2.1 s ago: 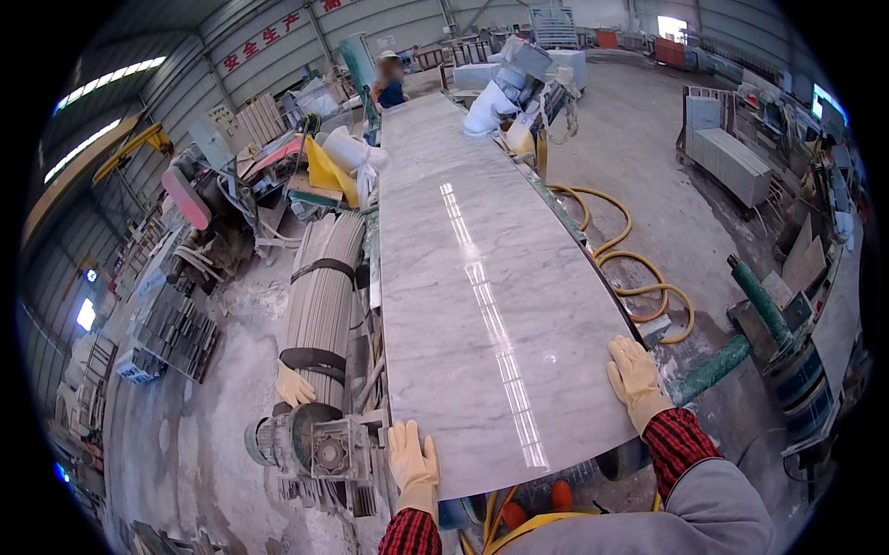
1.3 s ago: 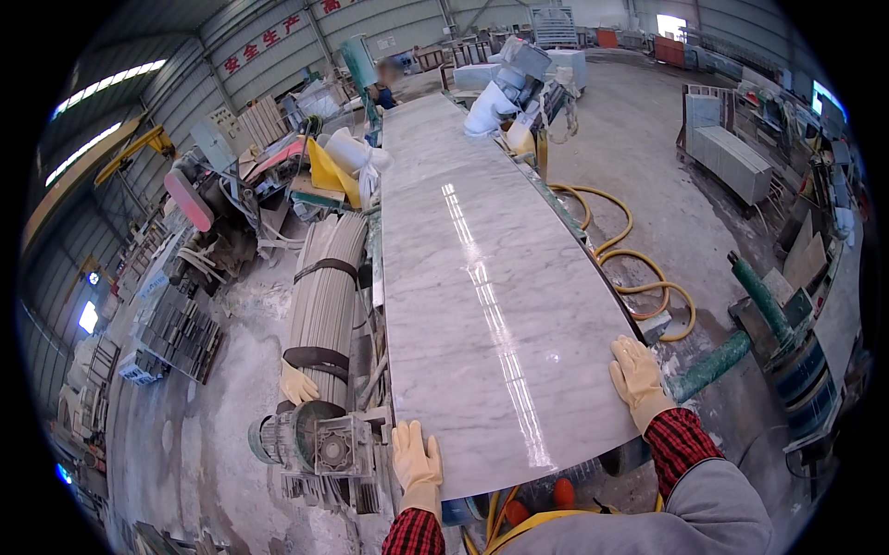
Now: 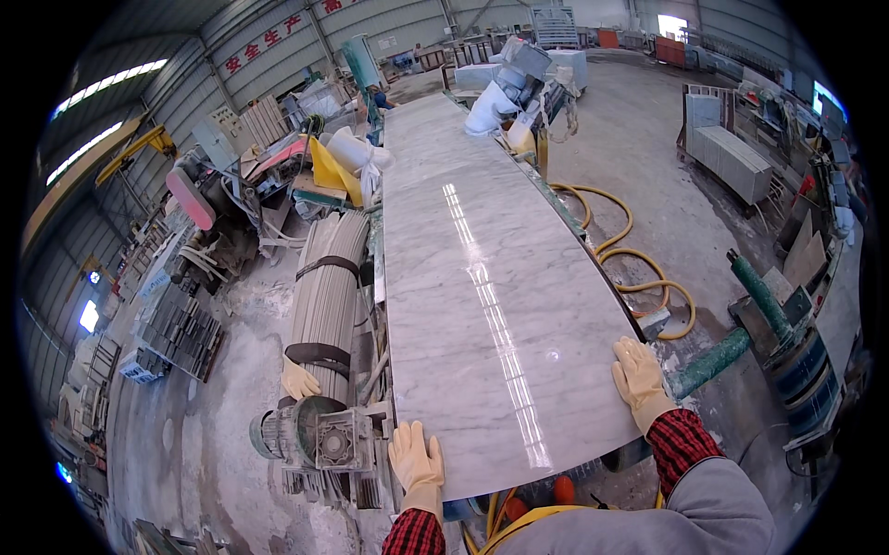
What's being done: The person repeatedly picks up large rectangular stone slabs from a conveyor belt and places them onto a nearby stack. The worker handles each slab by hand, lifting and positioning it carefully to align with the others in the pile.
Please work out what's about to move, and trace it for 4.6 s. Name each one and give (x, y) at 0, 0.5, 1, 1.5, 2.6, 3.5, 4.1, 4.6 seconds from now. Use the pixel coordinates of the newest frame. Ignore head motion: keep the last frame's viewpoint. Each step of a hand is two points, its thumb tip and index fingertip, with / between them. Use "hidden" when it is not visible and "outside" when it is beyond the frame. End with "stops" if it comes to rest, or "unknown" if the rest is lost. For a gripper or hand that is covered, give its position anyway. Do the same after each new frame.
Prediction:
white-grey marble slab: (517, 404) (519, 408) (525, 413) (525, 409) (529, 425) (529, 431) (541, 434) (548, 434)
left hand: (435, 441)/(418, 425) (436, 444)/(418, 428) (434, 448)/(416, 431) (429, 446)/(412, 427) (431, 441)/(417, 418) (427, 433)/(416, 413) (430, 466)/(423, 445) (423, 442)/(413, 417)
right hand: (618, 366)/(620, 346) (619, 369)/(621, 349) (633, 391)/(642, 365) (617, 368)/(622, 343) (652, 431)/(665, 409) (584, 472)/(572, 467) (575, 477)/(569, 477) (575, 484)/(570, 494)

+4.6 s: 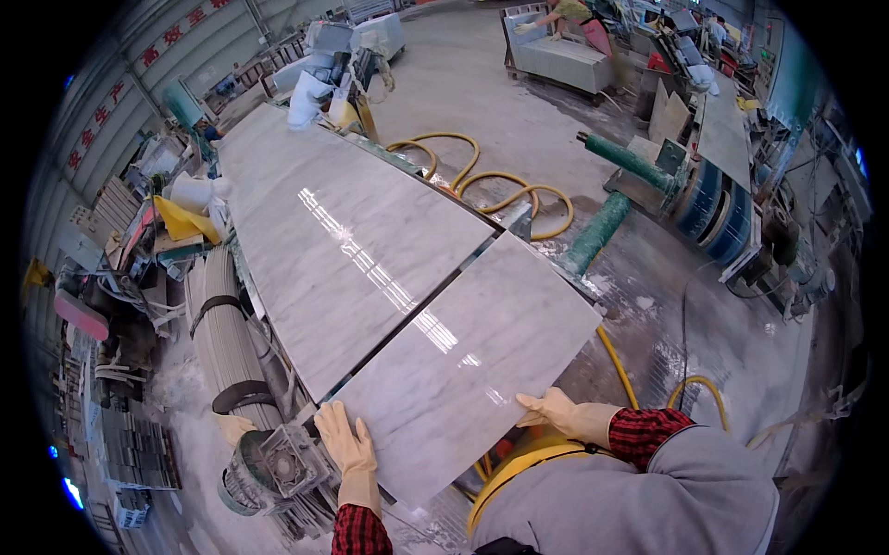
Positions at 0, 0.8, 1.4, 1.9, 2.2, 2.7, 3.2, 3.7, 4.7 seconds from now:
white-grey marble slab: (465, 362) (473, 364) (497, 358) (624, 251) (694, 231) (697, 265) (711, 240) (714, 218) (711, 217)
left hand: (359, 425)/(338, 405) (389, 411)/(377, 384) (404, 397)/(369, 410) (547, 259)/(532, 279) (640, 228)/(633, 244) (666, 242)/(651, 256) (670, 226)/(664, 239) (677, 207)/(671, 221) (678, 202)/(673, 214)
right hand: (518, 396)/(522, 408) (515, 404)/(517, 408) (529, 412)/(518, 415) (657, 295)/(651, 300) (730, 243)/(725, 249) (724, 265)/(721, 273) (744, 264)/(736, 271) (737, 257)/(730, 271) (735, 250)/(730, 262)

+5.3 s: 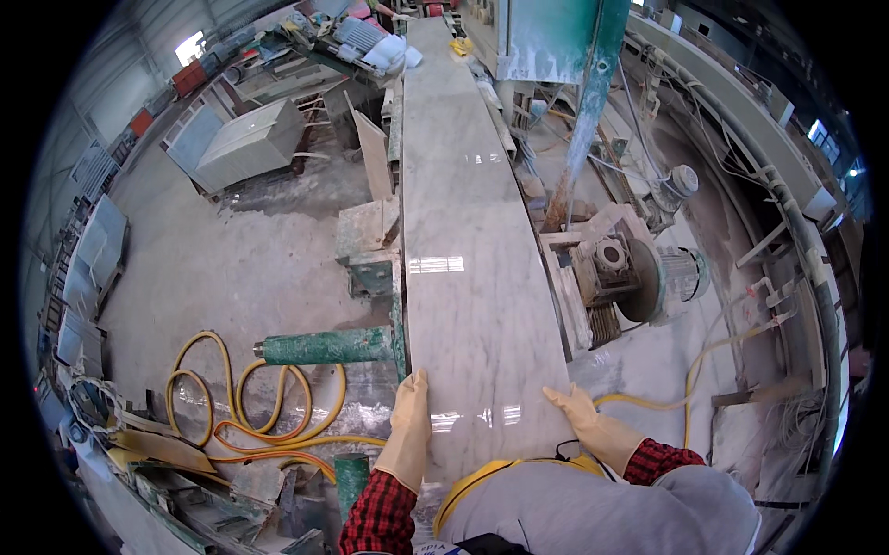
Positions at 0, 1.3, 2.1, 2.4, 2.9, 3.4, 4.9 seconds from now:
white-grey marble slab: (483, 333) (490, 356) (478, 322) (476, 321) (485, 320) (477, 314) (477, 306)
left hand: (423, 372)/(430, 375) (408, 434)/(421, 422) (397, 431)/(406, 418) (395, 424)/(402, 414) outside outside outside
right hand: (545, 391)/(545, 384) (436, 448)/(424, 434) (519, 442)/(511, 405) (496, 409)/(474, 384) (504, 402)/(480, 375) (507, 392)/(480, 366) (503, 378)/(481, 350)

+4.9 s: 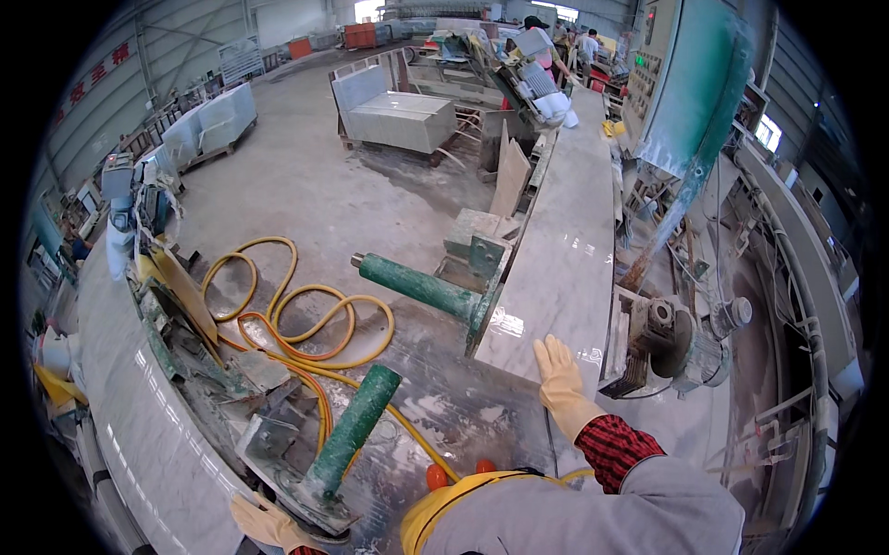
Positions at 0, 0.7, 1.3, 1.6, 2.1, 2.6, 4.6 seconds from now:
white-grey marble slab: (553, 307) (554, 306) (554, 303) (557, 299) (557, 296) (559, 294) (544, 278)
left hand: (254, 496)/(234, 499) (255, 499)/(235, 502) (257, 501)/(237, 503) (258, 503)/(237, 504) (260, 503)/(240, 507) (263, 505)/(242, 508) (274, 514)/(250, 516)
right hand: (544, 374)/(539, 342) (536, 379)/(540, 343) (537, 377)/(540, 342) (536, 378)/(540, 342) (538, 376)/(540, 343) (537, 378)/(540, 343) (535, 441)/(536, 433)

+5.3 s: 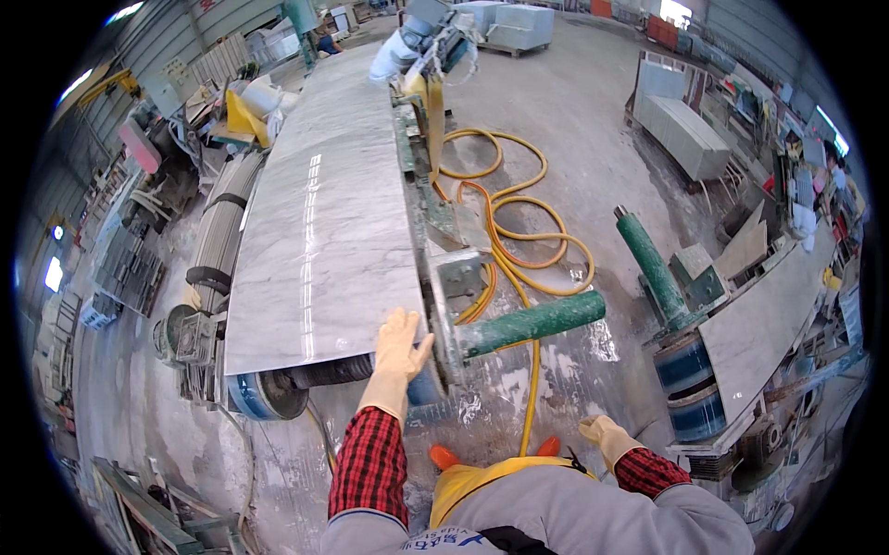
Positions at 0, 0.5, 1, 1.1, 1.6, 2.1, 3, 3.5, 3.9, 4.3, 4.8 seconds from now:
left hand: (430, 337)/(414, 315) (364, 359)/(362, 343) (310, 380)/(300, 359) (300, 378)/(288, 358) (273, 355)/(264, 333) (266, 339)/(261, 319) (260, 334)/(256, 315) (259, 335)/(256, 319) (257, 336)/(254, 320) stops
right hand: (578, 428)/(578, 424) (434, 347)/(432, 324) (388, 280)/(389, 256) (390, 274)/(392, 250) (412, 296)/(419, 273) (409, 334)/(421, 309) (398, 282)/(404, 264) (394, 282)/(397, 263) (393, 282)/(397, 265) stops

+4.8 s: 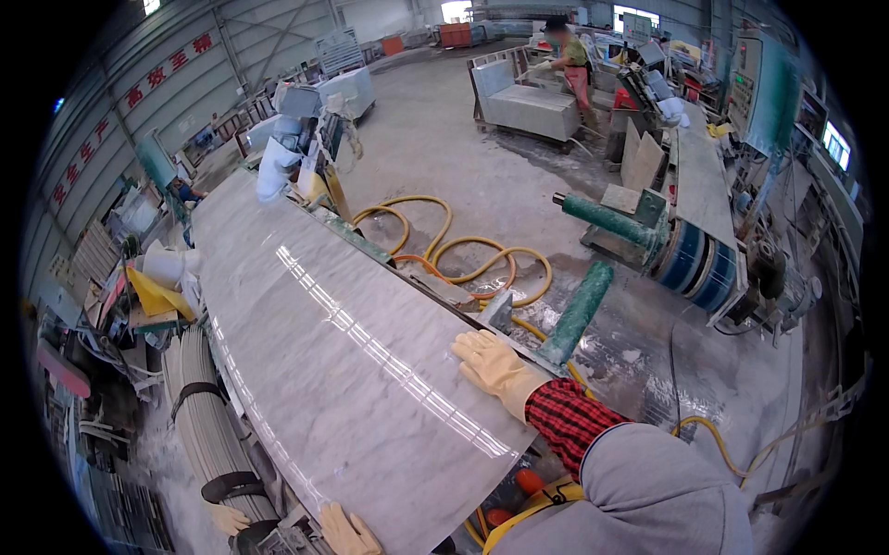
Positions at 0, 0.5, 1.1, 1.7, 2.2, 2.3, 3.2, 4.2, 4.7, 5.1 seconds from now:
white-grey marble slab: (403, 447) (403, 447) (403, 447) (403, 447) (403, 447) (403, 447) (403, 447) (446, 456) (451, 461) (461, 456)
left hand: (352, 516)/(334, 505) (357, 520)/(338, 508) (357, 522)/(338, 509) (359, 525)/(340, 512) (359, 524)/(340, 512) (360, 523)/(340, 511) (379, 495)/(358, 478) (368, 467)/(350, 448) stops
right hand: (465, 366)/(458, 348) (468, 366)/(461, 348) (470, 368)/(464, 350) (474, 370)/(466, 352) (483, 374)/(476, 356) (493, 378)/(487, 361) (579, 429)/(577, 408) (528, 469)/(545, 478) (526, 472)/(550, 477) (524, 475)/(552, 471)

